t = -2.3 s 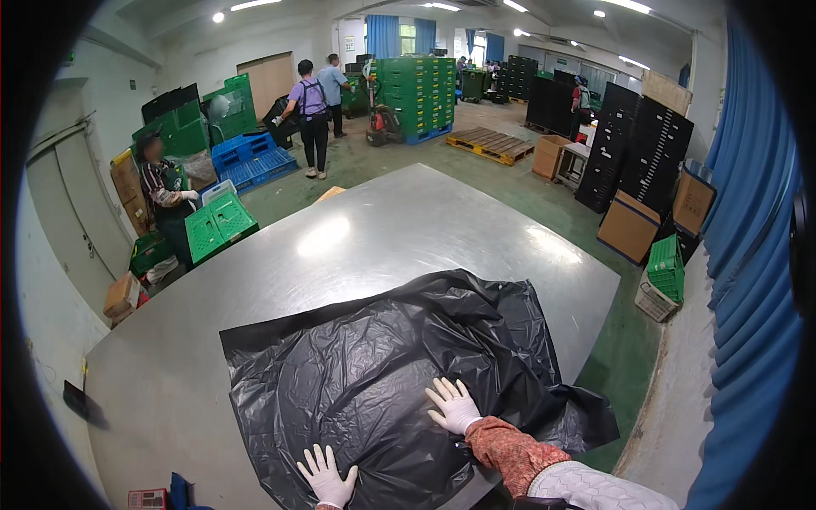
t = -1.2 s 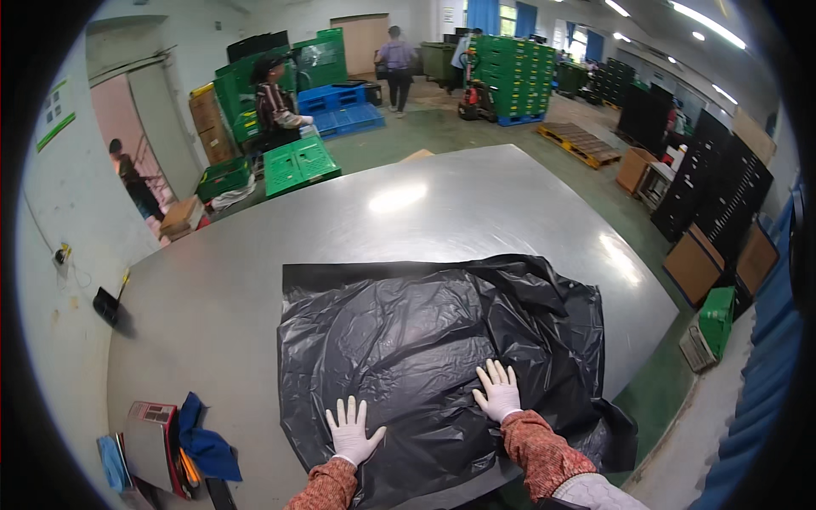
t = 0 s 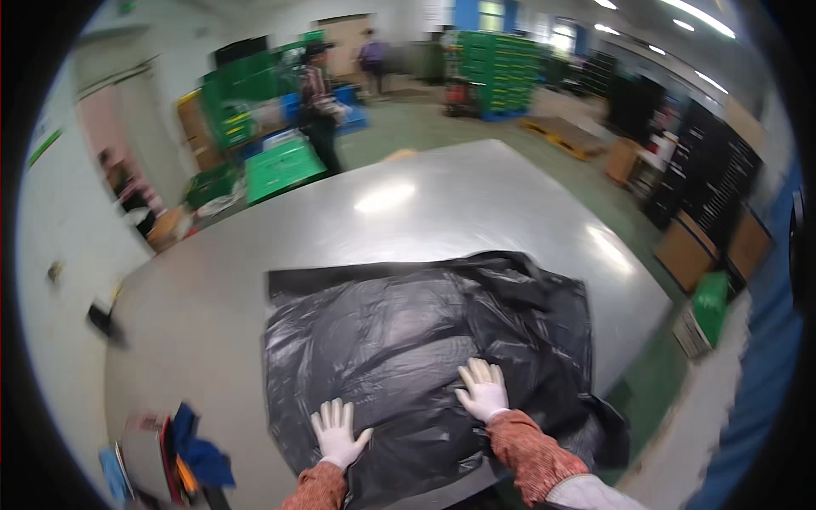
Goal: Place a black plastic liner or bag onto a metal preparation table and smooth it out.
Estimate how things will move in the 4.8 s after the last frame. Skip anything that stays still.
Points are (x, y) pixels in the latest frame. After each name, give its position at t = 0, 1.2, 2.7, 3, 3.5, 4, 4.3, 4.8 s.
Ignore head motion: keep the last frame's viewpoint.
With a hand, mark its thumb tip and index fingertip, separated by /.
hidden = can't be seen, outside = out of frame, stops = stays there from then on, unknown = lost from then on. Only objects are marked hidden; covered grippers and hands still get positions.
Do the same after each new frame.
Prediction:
black plastic liner: (425, 361) (422, 372) (418, 376) (405, 371) (407, 369) (435, 366) (413, 373) (417, 373)
left hand: (370, 433)/(347, 406) (330, 341)/(313, 324) (331, 357)/(301, 344) (273, 336)/(264, 327) (263, 335)/(247, 323) (272, 348)/(253, 332) (398, 461)/(375, 433) (408, 426)/(378, 400)
right hand: (458, 392)/(462, 369) (512, 385)/(507, 362) (510, 378)/(504, 352) (511, 376)/(506, 351) (512, 378)/(506, 353) (483, 382)/(478, 358) (494, 377)/(486, 359) (449, 437)/(435, 413)

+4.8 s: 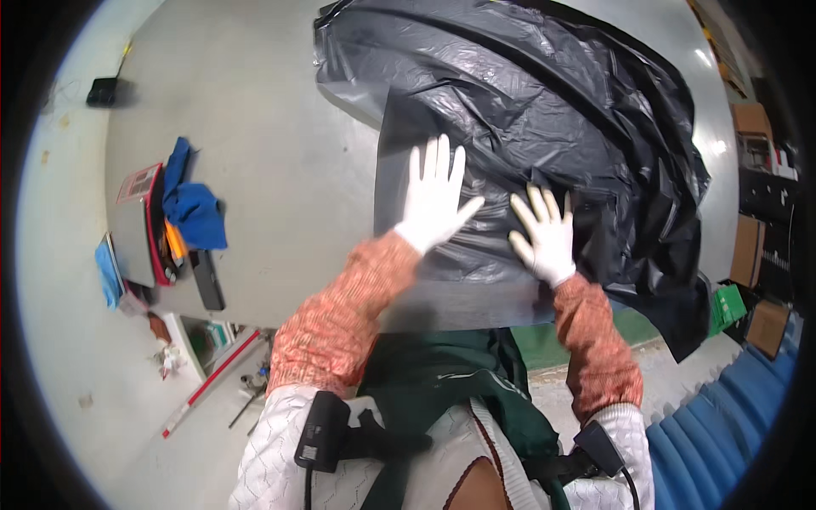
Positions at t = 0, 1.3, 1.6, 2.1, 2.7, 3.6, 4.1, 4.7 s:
black plastic liner: (523, 140) (593, 133) (589, 133) (556, 134) (490, 181) (353, 176) (386, 169) (523, 184)
left hand: (478, 200)/(458, 149) (496, 132)/(489, 88) (466, 169)/(465, 131) (435, 230)/(420, 175) (341, 347)/(322, 309) (360, 312)/(339, 279) (344, 305)/(317, 269) (366, 288)/(354, 263)
right hand: (514, 237)/(516, 199) (539, 133)/(555, 106) (532, 163)/(546, 132) (468, 248)/(483, 205) (411, 350)/(404, 322) (262, 83)/(269, 46) (246, 121)/(242, 90) (693, 172)/(697, 165)

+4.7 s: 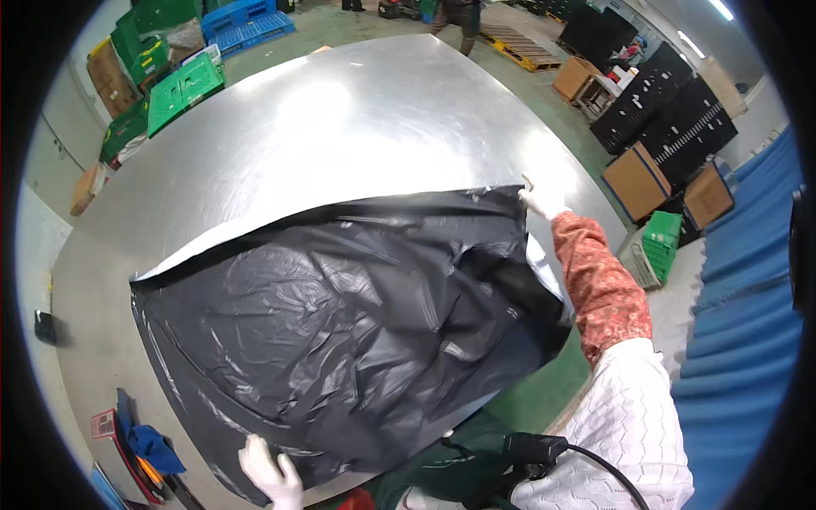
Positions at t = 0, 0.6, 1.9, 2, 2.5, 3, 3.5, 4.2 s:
black plastic liner: (351, 325) (376, 254) (319, 301) (319, 294) (338, 309) (361, 313) (363, 332) (341, 369)
left hand: (286, 456)/(266, 441) (473, 430)/(457, 408) (276, 490)/(283, 491) (264, 483)/(272, 486) (233, 481)/(234, 486) (234, 502)/(230, 499) outside (262, 493)/(247, 493)
right hand: (515, 192)/(517, 182) (437, 97)/(437, 100) (554, 284)/(557, 279) (543, 290)/(549, 283) (567, 263)/(563, 263) (573, 279)/(573, 283) (576, 284)/(576, 290) (441, 393)/(426, 376)

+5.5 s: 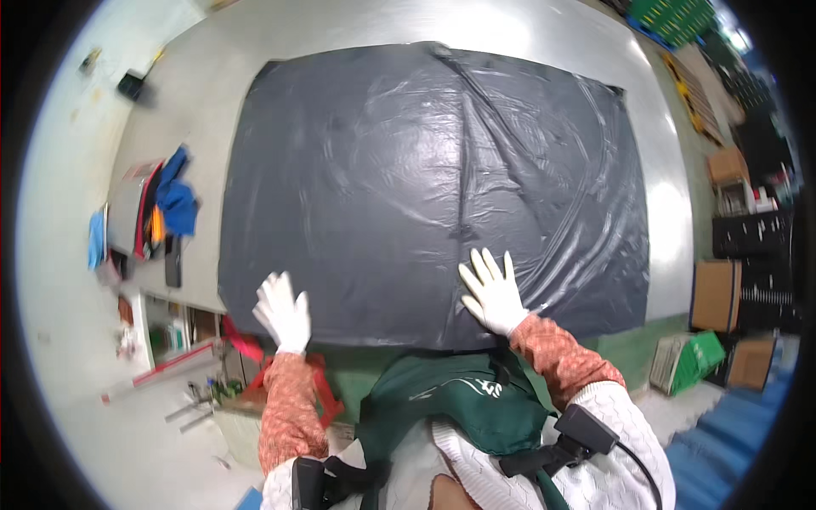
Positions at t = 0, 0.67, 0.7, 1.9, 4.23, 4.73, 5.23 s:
black plastic liner: (436, 191) (474, 203) (470, 202) (467, 176) (445, 181) (443, 198) (469, 209)
left hand: (303, 303)/(284, 281) (398, 322)/(386, 285) (398, 322)/(385, 285) (301, 125)/(290, 111) (364, 86)/(362, 60) (422, 92)/(415, 63) (328, 142)/(321, 120)
right hand: (473, 302)/(471, 273) (615, 284)/(628, 270) (628, 296)/(642, 285) (604, 104)/(618, 103) (563, 85)/(568, 70) (476, 63)/(479, 41) (649, 245)/(661, 235)

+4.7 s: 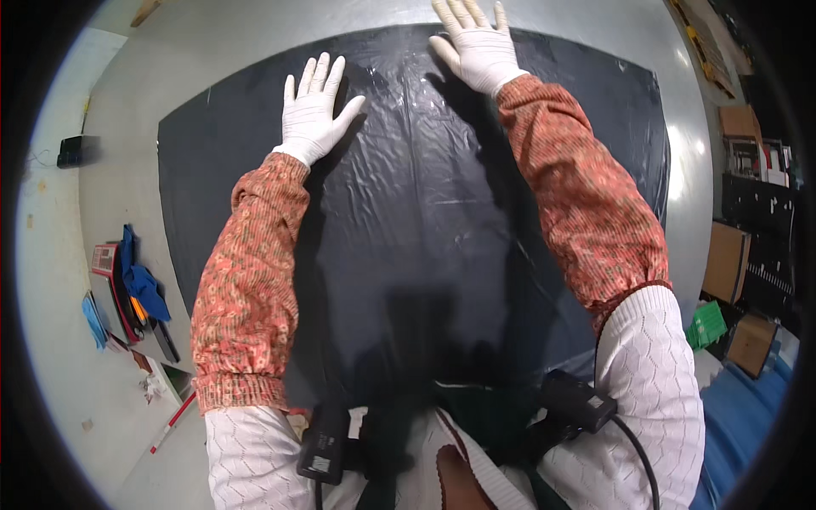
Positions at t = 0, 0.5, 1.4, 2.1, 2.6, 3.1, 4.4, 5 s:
black plastic liner: (414, 204) (446, 217) (469, 222) (490, 236) (462, 220) (435, 244) (424, 203) (424, 171)
left hand: (358, 99)/(341, 58) (260, 186)/(246, 161) (296, 351)/(277, 330) (328, 343)/(307, 324) (339, 348)/(317, 331) (371, 419)/(369, 399) (225, 180)/(202, 165) (194, 117)/(170, 123)
right hand: (433, 41)/(435, 6) (656, 260)/(672, 248) (635, 333)/(644, 331) (648, 343)/(653, 341) (618, 364)/(636, 363) (486, 410)/(482, 395) (609, 154)/(630, 143) (618, 78)/(649, 87)

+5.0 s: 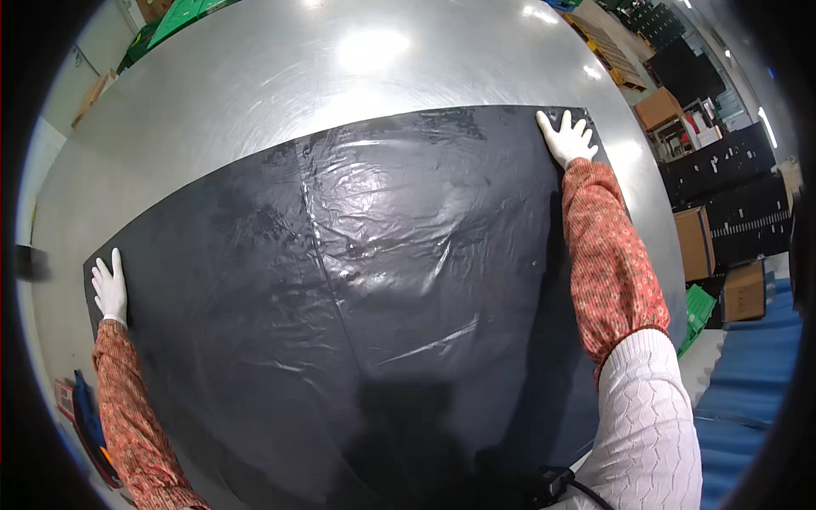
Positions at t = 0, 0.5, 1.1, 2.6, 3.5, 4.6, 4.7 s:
black plastic liner: (357, 287) (355, 293) (361, 315) (429, 311) (387, 291) stops
left hand: (114, 255)/(95, 259) (106, 259)/(88, 264) (301, 236)/(277, 181) (289, 226)/(279, 174) (393, 418)/(393, 379) (381, 451)/(376, 412) (383, 453)/(376, 415)

